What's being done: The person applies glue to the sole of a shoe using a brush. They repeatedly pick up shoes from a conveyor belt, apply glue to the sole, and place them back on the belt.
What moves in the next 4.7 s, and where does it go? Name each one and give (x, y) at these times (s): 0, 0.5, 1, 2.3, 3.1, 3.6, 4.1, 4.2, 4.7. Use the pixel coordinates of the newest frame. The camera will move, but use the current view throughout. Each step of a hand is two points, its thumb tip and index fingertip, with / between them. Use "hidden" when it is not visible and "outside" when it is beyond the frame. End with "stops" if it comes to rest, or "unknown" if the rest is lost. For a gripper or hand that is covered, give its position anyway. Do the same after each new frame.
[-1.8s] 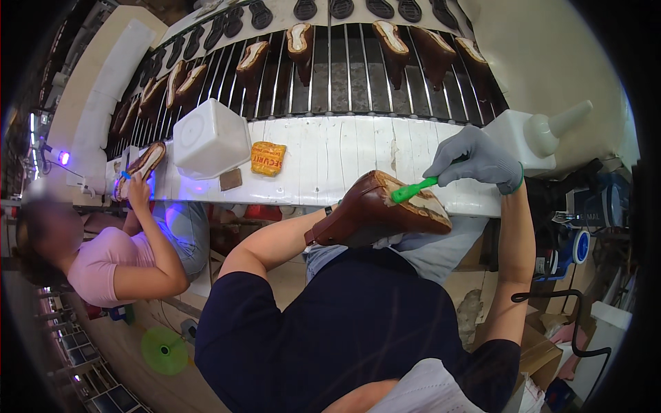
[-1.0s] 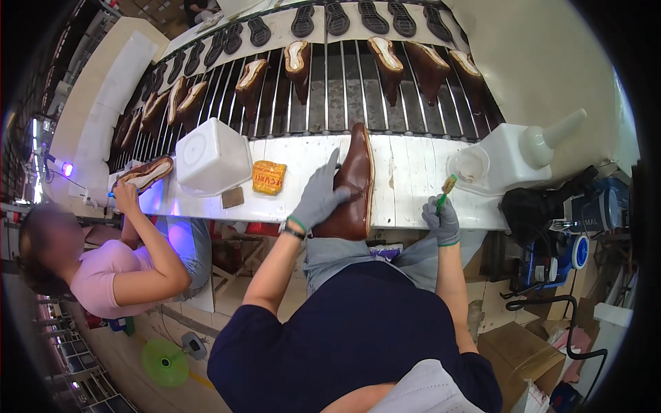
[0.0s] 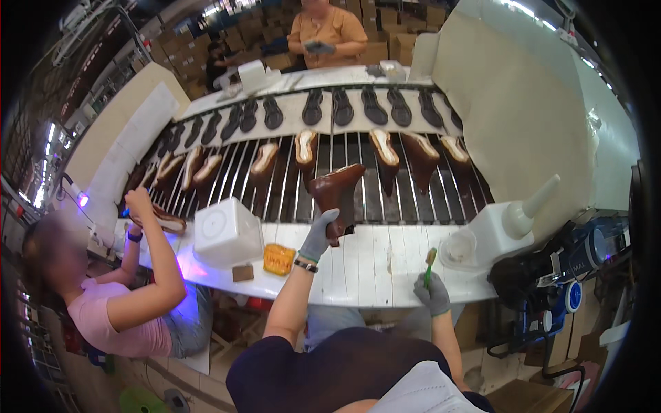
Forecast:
brown leather ankle boot: (336, 194) (323, 165) stops
brown leather ankle boot: (421, 157) (421, 157) (421, 157) (380, 186) (363, 279) (361, 285) (374, 291) stops
green glue brush: (429, 269) (408, 250) (417, 269) (420, 265) (457, 254) (459, 257) (400, 290) (385, 303) (402, 276)
left hand: (334, 211)/(339, 212) (334, 192)/(320, 193) (366, 162)/(360, 154) (359, 159)/(378, 161) (367, 289)/(359, 268) (370, 293)/(361, 268) (374, 300)/(369, 286) (375, 304)/(370, 292) (382, 306)/(378, 294)
right hand: (421, 282)/(417, 282) (405, 268)/(402, 274) (415, 275)/(406, 275) (421, 277)/(410, 272) (461, 264)/(466, 263) (464, 264)/(458, 265) (412, 299)/(408, 290) (401, 313)/(398, 300) (412, 289)/(413, 279)

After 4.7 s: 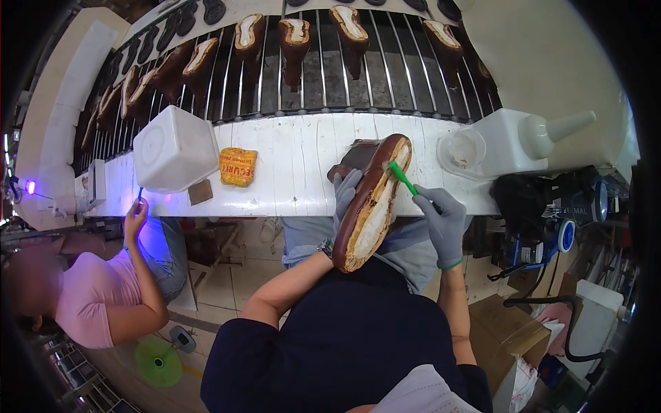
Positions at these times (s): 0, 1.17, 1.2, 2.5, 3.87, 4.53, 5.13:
brown leather ankle boot: (370, 199) (371, 198) (371, 198) (386, 186) (347, 132) (349, 184) (385, 184)
green glue brush: (405, 181) (400, 193) (399, 197) (407, 203) (471, 166) (472, 158) (436, 199)
left hand: (375, 211)/(370, 196) (375, 204)/(367, 183) (375, 204)/(366, 183) (379, 227)/(408, 174) (347, 160)/(347, 125) (327, 156)/(352, 149) (374, 148)/(381, 133)
right hand: (417, 199)/(418, 187) (416, 209)/(414, 199) (414, 214)/(412, 203) (437, 212)/(436, 194) (474, 183)/(478, 178) (475, 172)/(465, 162) (459, 212)/(458, 193)

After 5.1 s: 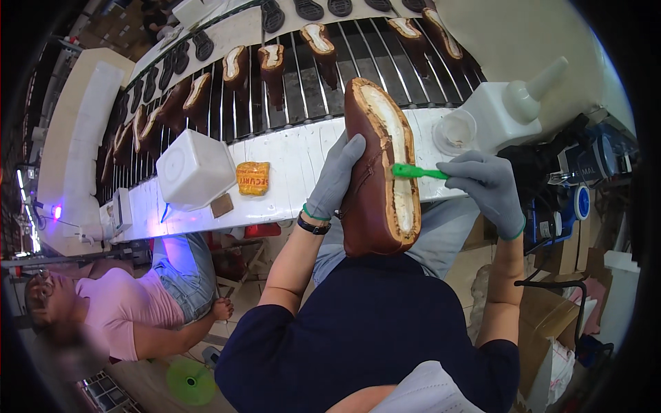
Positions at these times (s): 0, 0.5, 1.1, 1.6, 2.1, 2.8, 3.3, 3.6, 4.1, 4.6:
brown leather ankle boot: (380, 170) (390, 177) (383, 173) (378, 166) (372, 171) (375, 216) (376, 223) (378, 210) (315, 150) (338, 188)
green glue brush: (423, 172) (417, 108) (422, 150) (417, 154) (412, 211) (397, 194) (411, 196) (402, 183) (441, 100) (381, 144)
left hand: (359, 137)/(369, 126) (393, 171)/(376, 124) (383, 159)/(375, 122) (369, 143)/(368, 122) (363, 131)/(370, 127) (425, 219)/(424, 199) (406, 234)/(422, 212) (421, 214)/(424, 190) (336, 163)/(320, 140) (338, 199)/(320, 177)
right hand: (449, 181)/(442, 162) (445, 126)/(438, 109) (452, 152)/(442, 139) (445, 167)/(435, 156) (446, 204)/(434, 193) (429, 186)/(418, 174) (435, 185)/(422, 175) (431, 179)/(419, 169) (447, 126)/(442, 117) (395, 164)/(392, 158)

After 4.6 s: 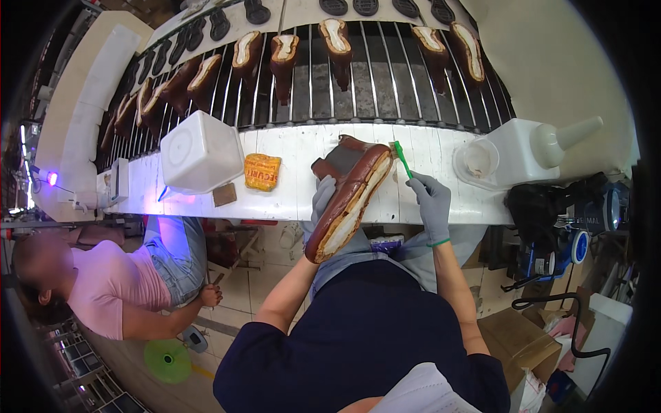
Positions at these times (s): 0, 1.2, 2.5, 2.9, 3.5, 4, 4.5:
brown leather ankle boot: (349, 196) (343, 181) (362, 193) (372, 180) (400, 90) (360, 51) (360, 51)
green glue brush: (404, 162) (424, 188) (463, 168) (480, 189) stops
black cable: (578, 308) (578, 308) (578, 308) (578, 308) (578, 308) (578, 308) (538, 406)
left hand: (347, 207)/(333, 182) (364, 184)/(357, 155) (354, 165)/(370, 152) (342, 148)/(364, 147) (318, 120)/(355, 89) (298, 126)/(313, 92) (507, 394)/(544, 371)
right hand: (412, 182)/(409, 174) (430, 209)/(425, 195) (471, 190)/(468, 180) (452, 220)/(471, 200) (380, 130)/(399, 115) (387, 233)/(379, 209) outside

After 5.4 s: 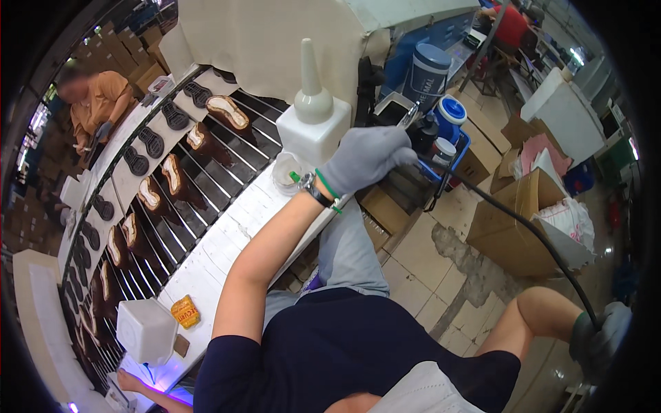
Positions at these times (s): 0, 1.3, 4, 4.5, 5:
black cable: (522, 222) (440, 269) hidden hidden hidden
left hand: (415, 156)/(403, 150) (400, 154)/(410, 142) unknown
right hand: (605, 345)/(613, 321) (389, 188)/(388, 183) (564, 239)/(584, 241) unknown

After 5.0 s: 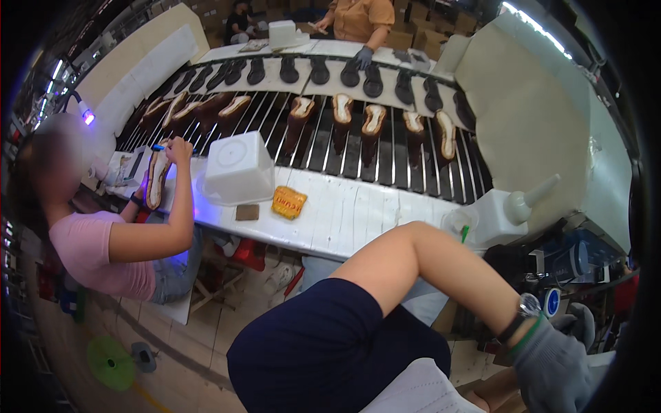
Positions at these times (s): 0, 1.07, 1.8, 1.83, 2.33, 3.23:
black cable: hidden hidden (540, 393) (530, 403) outside (497, 402)
left hand: outside/(559, 412) (569, 390)/(553, 395) (520, 381)/(526, 375) (514, 386)/(520, 381) outside (379, 251)/(381, 240)

